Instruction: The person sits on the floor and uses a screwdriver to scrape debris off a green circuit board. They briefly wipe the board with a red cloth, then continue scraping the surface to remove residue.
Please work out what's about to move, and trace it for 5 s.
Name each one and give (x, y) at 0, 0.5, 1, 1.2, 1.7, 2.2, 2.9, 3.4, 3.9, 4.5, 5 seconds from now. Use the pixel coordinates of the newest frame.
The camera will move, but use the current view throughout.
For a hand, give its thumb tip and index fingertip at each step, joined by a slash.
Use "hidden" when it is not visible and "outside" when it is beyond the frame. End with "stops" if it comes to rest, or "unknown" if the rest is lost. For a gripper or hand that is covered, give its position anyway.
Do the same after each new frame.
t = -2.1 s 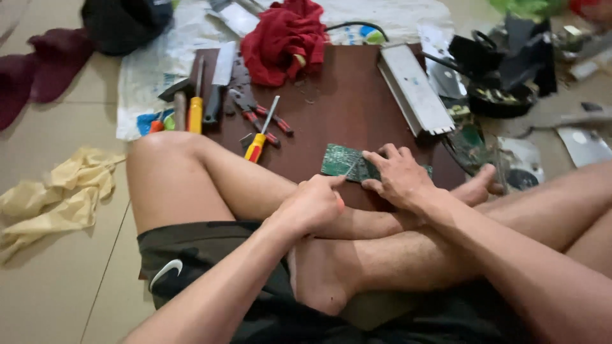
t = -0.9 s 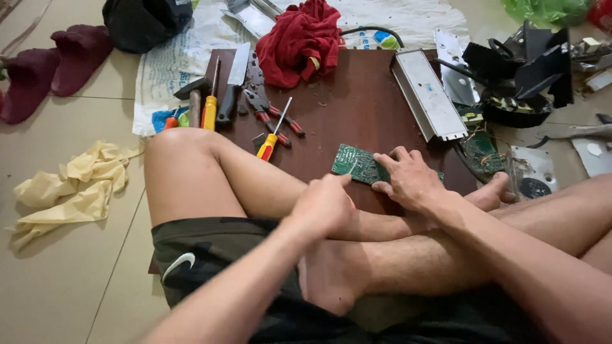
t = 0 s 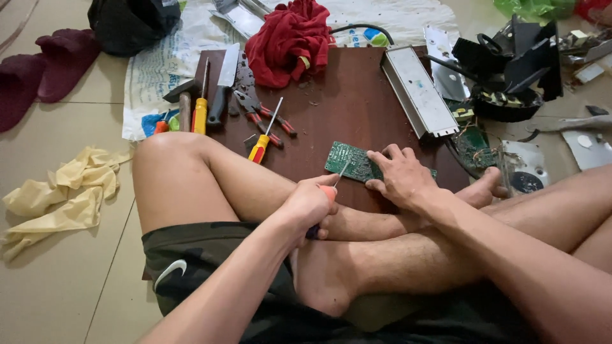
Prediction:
screwdriver with orange and dark purple handle: (330, 192) (333, 194) (326, 186) (338, 196) (337, 193) (328, 200) (339, 199) (345, 206) (348, 207) (343, 204) (339, 202)
left hand: (338, 184)/(340, 187) (342, 207)/(345, 185) (334, 190)/(341, 183) (347, 201)/(351, 186) (337, 192)/(350, 185) (325, 203)/(341, 199) (346, 186)/(349, 208) (337, 217)/(349, 196) (350, 184)/(356, 222) (346, 203)/(344, 190) (342, 199)/(339, 188)

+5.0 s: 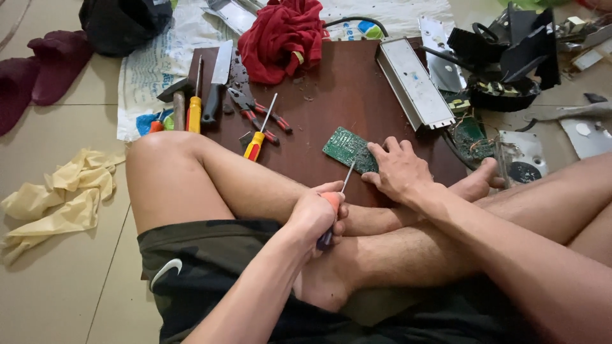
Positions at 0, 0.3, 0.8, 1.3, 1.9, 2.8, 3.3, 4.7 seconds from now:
screwdriver with orange and dark purple handle: (337, 198) (343, 202) (347, 204) (347, 203) (338, 195) (339, 186) (340, 187) (341, 193)
left hand: (339, 195)/(337, 184) (348, 201)/(359, 208) (344, 216)/(353, 209) (348, 213)/(359, 209) (337, 203)/(348, 198) (338, 193)/(343, 194) (343, 189)/(340, 188) (353, 205)/(358, 198)
right hand: (367, 176)/(373, 149) (373, 182)/(373, 145) (383, 182)/(388, 155) (383, 190)/(390, 161) (382, 190)/(389, 160) (367, 183)/(378, 159) (367, 184)/(378, 160) (372, 180)/(377, 156)

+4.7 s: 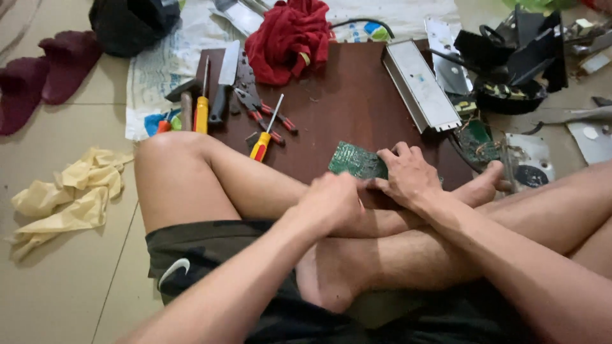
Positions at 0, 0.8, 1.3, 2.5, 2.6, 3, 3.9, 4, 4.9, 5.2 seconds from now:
screwdriver with orange and dark purple handle: (346, 195) (351, 199) (350, 201) (355, 203) (354, 203) (353, 203) (352, 198) (357, 203) (349, 199) (356, 197)
left hand: (359, 207)/(363, 200) (357, 212)/(355, 207) (355, 225)/(352, 213) (354, 212)/(352, 204) (353, 210)/(350, 204) (349, 232)/(352, 201) (355, 208)/(358, 206) (356, 206)/(358, 206) (347, 210)/(350, 202) (359, 211)/(360, 214)
right hand: (376, 182)/(382, 157) (385, 188)/(393, 157) stops

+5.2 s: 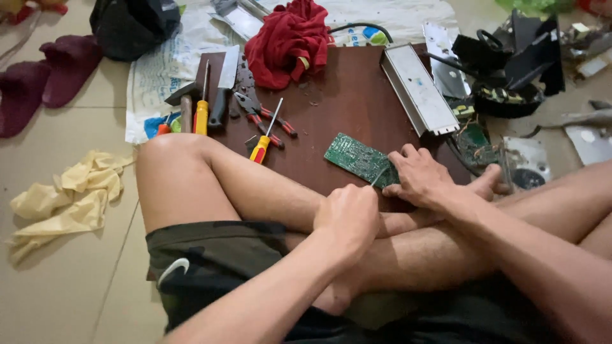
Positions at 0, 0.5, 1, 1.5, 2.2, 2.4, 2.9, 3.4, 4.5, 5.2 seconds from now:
screwdriver with orange and dark purple handle: (360, 199) (353, 203) (354, 206) (351, 204) (354, 206) (355, 206) (355, 206) (356, 207) (370, 196) (345, 195)
left hand: (363, 213)/(363, 216) (354, 220)/(356, 206) (350, 204)/(361, 195) (349, 215)/(360, 207) (354, 213)/(356, 196) (356, 213)/(358, 201) (353, 214)/(358, 202) (355, 215)/(359, 200) (367, 201)/(370, 205) (344, 205)/(353, 204)

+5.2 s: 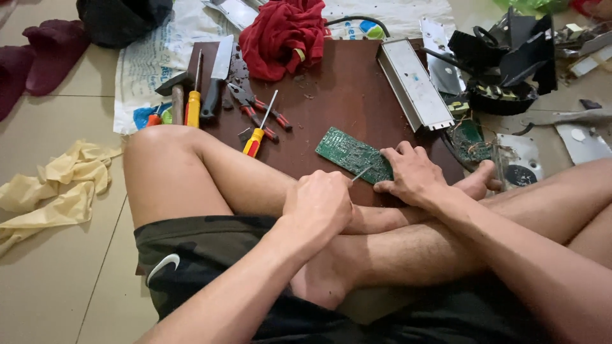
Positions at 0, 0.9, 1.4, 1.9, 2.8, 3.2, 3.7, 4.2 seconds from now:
screwdriver with orange and dark purple handle: (338, 192) (345, 194) (347, 201) (371, 192) (340, 194) (341, 195) (354, 198) (347, 192)
left hand: (337, 202)/(346, 201) (344, 204)/(348, 198) (346, 218)/(352, 202) (371, 205)/(372, 205) (342, 208)/(346, 201) (346, 213)/(346, 199) (357, 191)/(352, 198) (353, 201)/(358, 204)

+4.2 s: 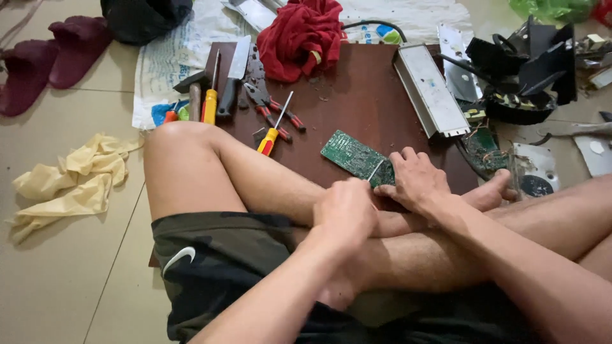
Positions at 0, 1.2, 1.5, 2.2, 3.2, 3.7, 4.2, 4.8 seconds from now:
green circuit board: (371, 165) (374, 167) (358, 168) (378, 165) stops
screwdriver with orange and dark purple handle: (359, 193) (338, 156) (324, 180) (329, 184) (341, 192) (345, 187) (348, 197) (349, 190)
left hand: (364, 202)/(369, 205) (338, 152)/(343, 156) (324, 189)/(332, 177) (328, 196)/(332, 193) (343, 192)/(342, 202) (349, 198)/(349, 191) (351, 194)/(348, 199) (353, 208)/(352, 195)
right hand: (382, 188)/(397, 167) (382, 187)/(394, 163) (388, 170)/(370, 148) (378, 185)/(388, 142) (367, 182)/(392, 142) stops

